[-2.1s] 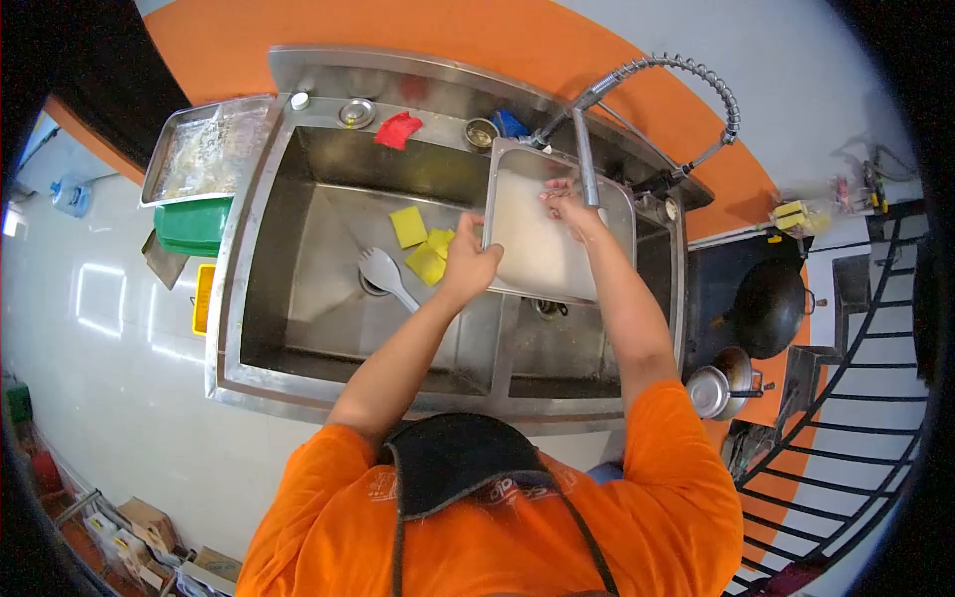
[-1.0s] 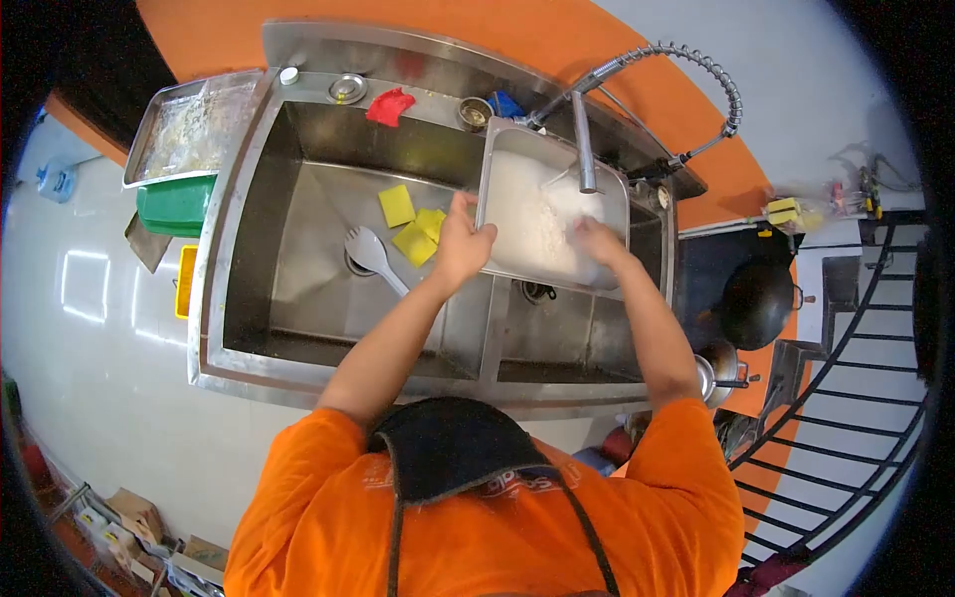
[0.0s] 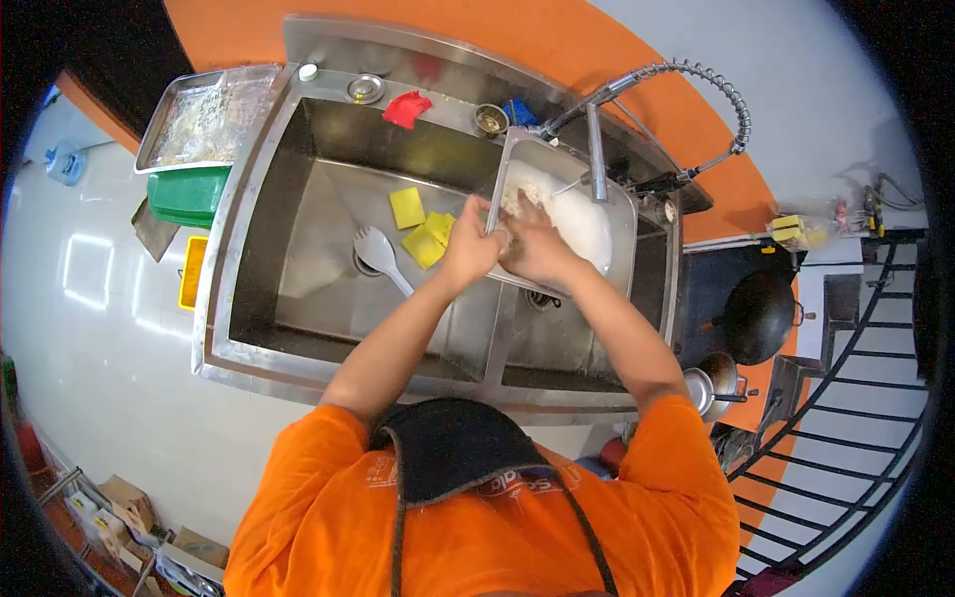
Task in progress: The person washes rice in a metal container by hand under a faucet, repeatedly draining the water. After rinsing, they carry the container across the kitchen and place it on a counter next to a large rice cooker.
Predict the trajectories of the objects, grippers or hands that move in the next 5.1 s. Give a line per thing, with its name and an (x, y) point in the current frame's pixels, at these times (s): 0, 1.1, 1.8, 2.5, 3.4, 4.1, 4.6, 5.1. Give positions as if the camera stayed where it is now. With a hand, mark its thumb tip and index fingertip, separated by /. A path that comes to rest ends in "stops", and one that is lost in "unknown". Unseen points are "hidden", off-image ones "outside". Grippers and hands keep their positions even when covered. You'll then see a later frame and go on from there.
rectangular metal container of rice: (564, 215) (554, 227) (549, 237) (551, 233) (555, 234) (551, 237) stops
right hand: (503, 261)/(505, 207) (559, 258)/(561, 215) (536, 228)/(534, 200) (520, 219)/(530, 196) (539, 224)/(545, 211) (564, 163)/(554, 177) (550, 180)/(561, 185) (556, 168)/(551, 175)

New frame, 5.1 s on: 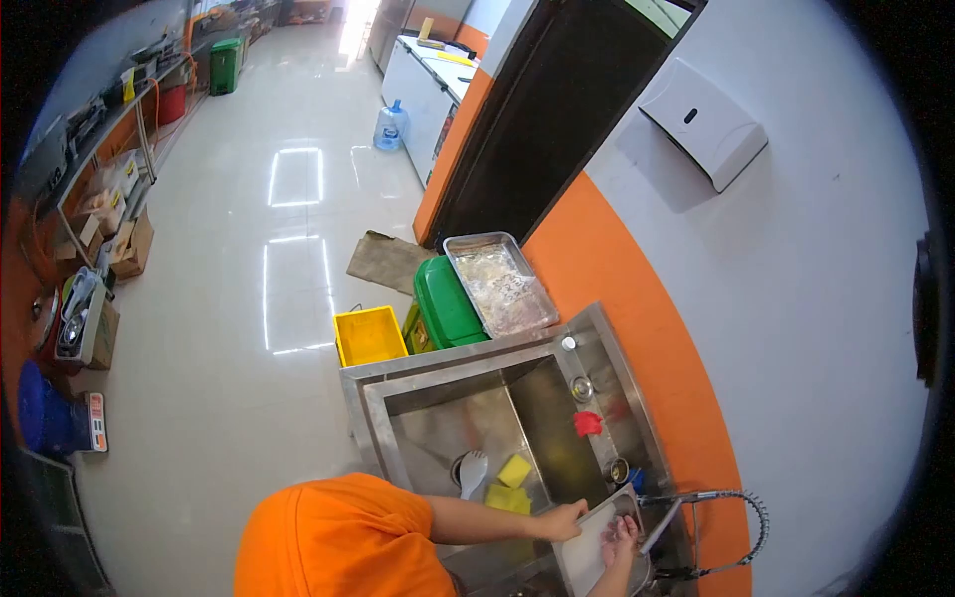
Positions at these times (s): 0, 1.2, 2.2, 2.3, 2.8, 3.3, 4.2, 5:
rectangular metal container of rice: (600, 551) (600, 547) (603, 550) (602, 552) (602, 550) (603, 550) (600, 555) (545, 581)
left hand: (578, 530)/(585, 513) (577, 529)/(584, 515) (577, 529)/(585, 513) (576, 530)/(584, 514) (577, 529)/(584, 514) (576, 529)/(583, 513) (576, 531)/(581, 515) (509, 541)/(520, 525)
right hand: (632, 520)/(625, 522) (629, 537)/(625, 535) (618, 540)/(614, 537) (625, 537)/(622, 536) (629, 528)/(626, 527) (613, 529)/(621, 523) outside outside

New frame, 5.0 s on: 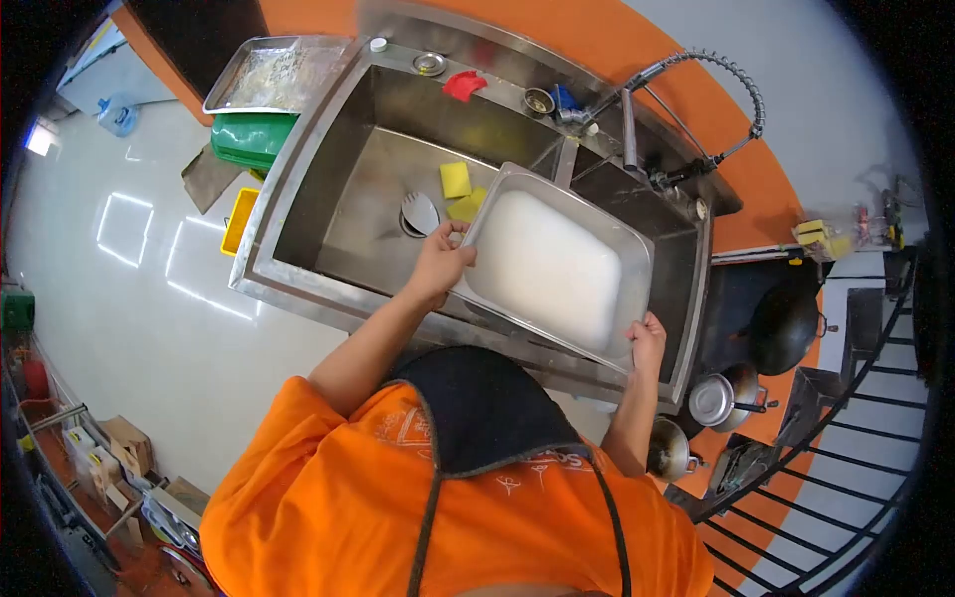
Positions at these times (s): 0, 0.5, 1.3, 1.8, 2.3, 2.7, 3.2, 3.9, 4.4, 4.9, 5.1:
left hand: (475, 256)/(472, 231) (465, 265)/(464, 243) (462, 267)/(461, 246) stops
right hand: (631, 327)/(631, 320) (644, 329)/(647, 328) (649, 322)/(651, 324) (651, 323)/(654, 321) (654, 323)/(657, 321) (653, 324)/(656, 324) (653, 321)/(654, 321) (651, 323)/(655, 319) (656, 326)/(659, 318) stops

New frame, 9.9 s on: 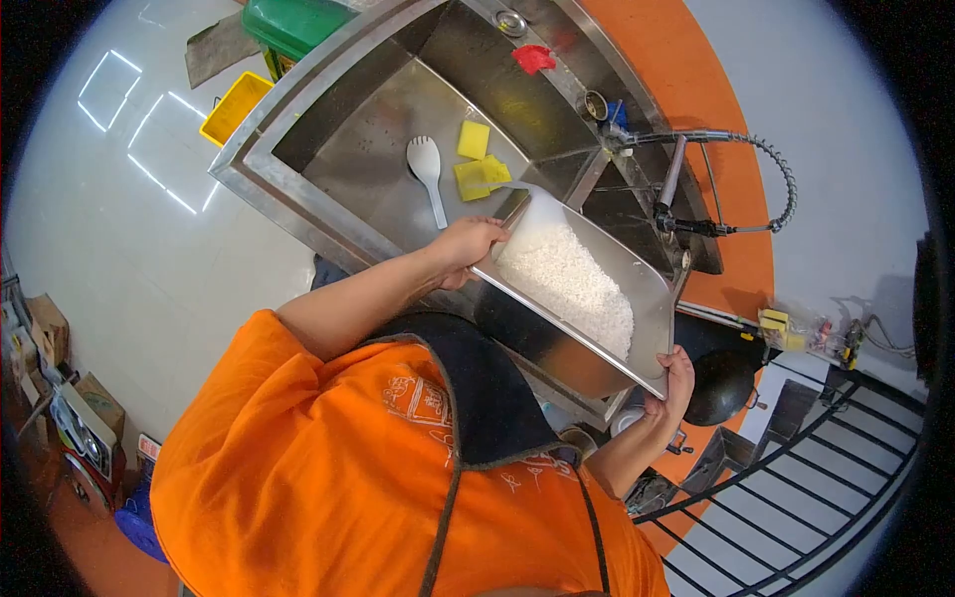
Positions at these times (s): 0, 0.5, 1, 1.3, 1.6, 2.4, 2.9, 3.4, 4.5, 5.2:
rectangular metal container of rice: (575, 288) (574, 289) (576, 290) (577, 292) (577, 292) (578, 295) (579, 295) (579, 296) (582, 302) (597, 277)
left hand: (507, 233)/(508, 234) (507, 234)/(508, 232) (507, 235)/(508, 232) (508, 237)/(510, 234) (509, 238)/(510, 235) (512, 241)/(511, 238) (511, 244)/(512, 240) (511, 246)/(512, 241) (514, 250)/(513, 245) (561, 232)/(551, 219)
right hand: (664, 357)/(668, 354) (666, 356)/(668, 353) (666, 356)/(670, 354) (667, 360)/(670, 355) (668, 356)/(672, 354) (674, 357)/(674, 356) (674, 356)/(676, 356) (675, 355)/(678, 357) (676, 361)/(679, 362) (642, 359)/(647, 358)

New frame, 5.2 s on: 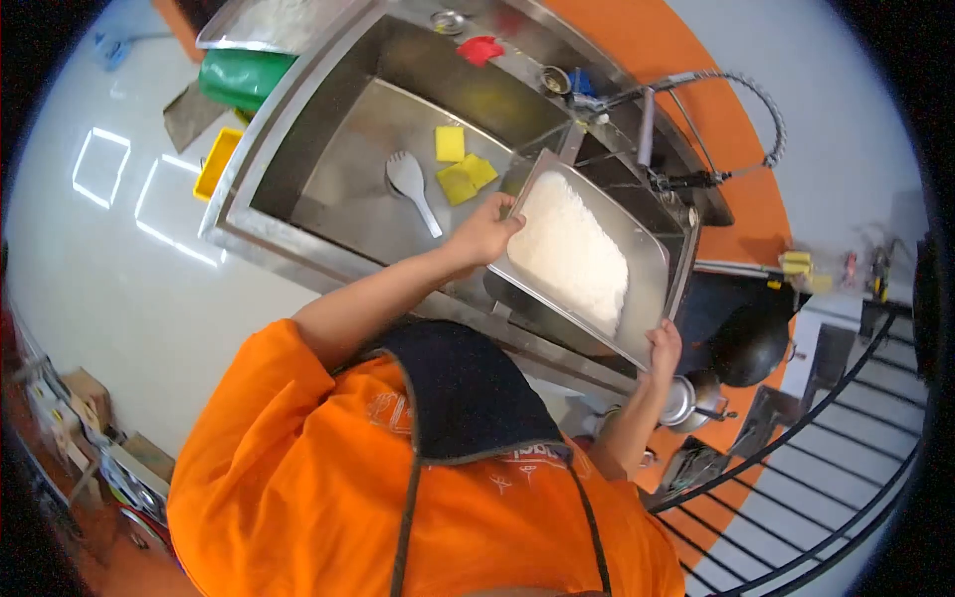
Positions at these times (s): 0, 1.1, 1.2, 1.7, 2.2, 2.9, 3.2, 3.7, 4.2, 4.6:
rectangular metal container of rice: (580, 257) (611, 199) (611, 201) (608, 185) (615, 188) (616, 189) (609, 184) (598, 177) stops
left hand: (524, 219)/(516, 208) (553, 175)/(550, 145) (548, 172)/(545, 142) (538, 164)/(531, 141) (559, 162)/(544, 139) (557, 162)/(547, 136) (547, 155)/(538, 129) (535, 152)/(527, 130) (546, 157)/(534, 133) (540, 158)/(534, 136)
right hand: (651, 332)/(655, 330) (653, 230)/(664, 215) (627, 198)/(632, 182) (567, 181)/(568, 179) (588, 119)/(586, 118) (591, 224)/(576, 196) (567, 175)/(555, 157) (602, 166)/(612, 162) (558, 176)/(548, 164) (578, 177)/(580, 165)

